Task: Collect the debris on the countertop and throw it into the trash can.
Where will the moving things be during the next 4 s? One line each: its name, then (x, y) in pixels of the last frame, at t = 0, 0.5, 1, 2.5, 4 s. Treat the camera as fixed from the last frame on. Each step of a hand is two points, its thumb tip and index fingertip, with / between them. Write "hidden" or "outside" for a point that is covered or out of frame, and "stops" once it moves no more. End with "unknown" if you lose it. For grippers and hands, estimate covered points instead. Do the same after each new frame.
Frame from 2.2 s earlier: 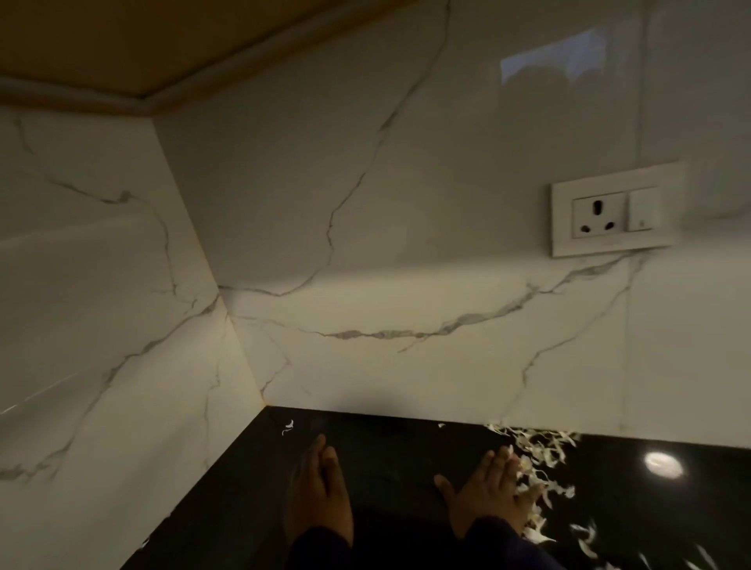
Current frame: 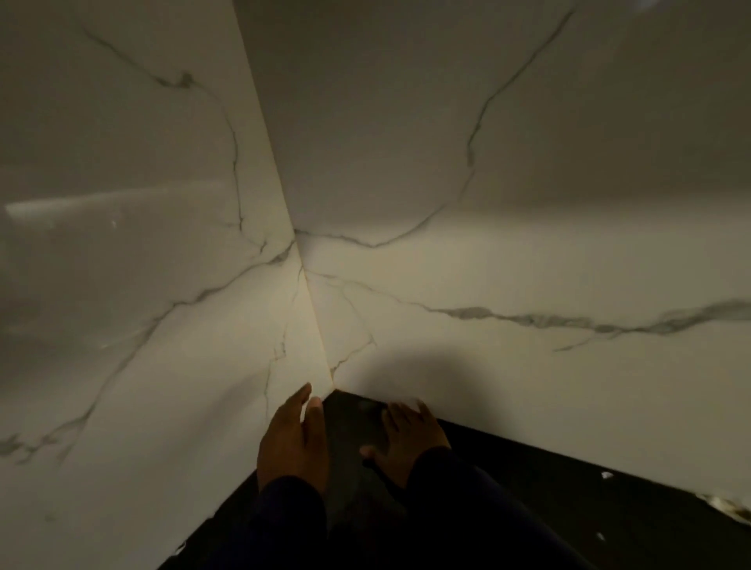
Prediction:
white shredded vegetable scraps: (730, 508) (730, 508) outside (731, 549) outside

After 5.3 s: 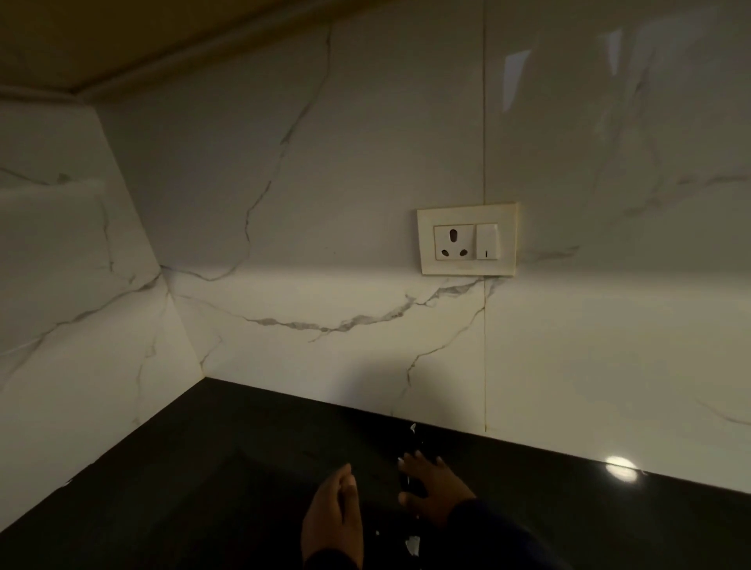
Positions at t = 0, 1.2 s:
white shredded vegetable scraps: (413, 544) outside
left hand: (348, 469)/(343, 453) outside
right hand: (399, 486)/(399, 448) outside

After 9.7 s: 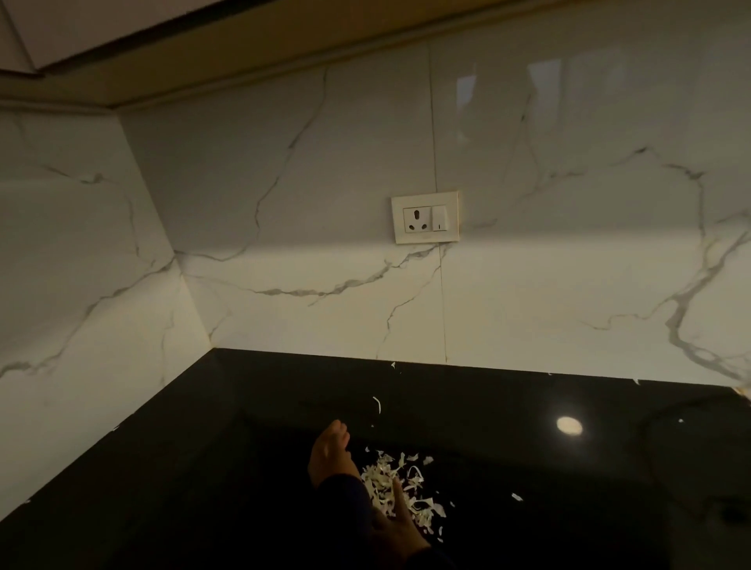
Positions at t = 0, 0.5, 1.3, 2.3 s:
white shredded vegetable scraps: (395, 474) (399, 462) (412, 470) (395, 454)

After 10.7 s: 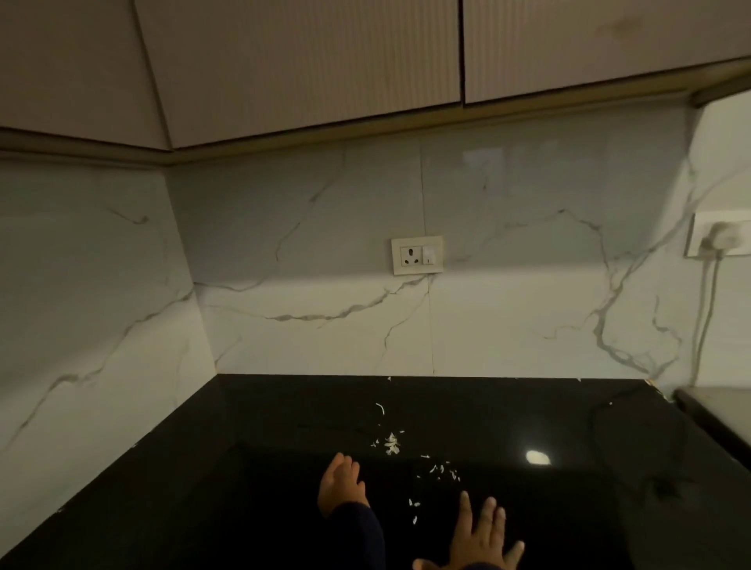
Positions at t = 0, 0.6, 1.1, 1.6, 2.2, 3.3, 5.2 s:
white shredded vegetable scraps: (397, 449) (397, 449) (397, 449) (397, 449) (392, 494) (388, 470) hidden
left hand: (343, 477)/(334, 462) (356, 408)/(348, 406) (354, 411)/(350, 408) (353, 403)/(352, 402) (348, 428)/(348, 430) (337, 417)/(337, 421) unknown
right hand: (407, 529)/(469, 482) (395, 448)/(426, 417) (397, 414)/(411, 390) (372, 424)/(364, 408) (390, 502)/(378, 473) (372, 463)/(389, 430) unknown

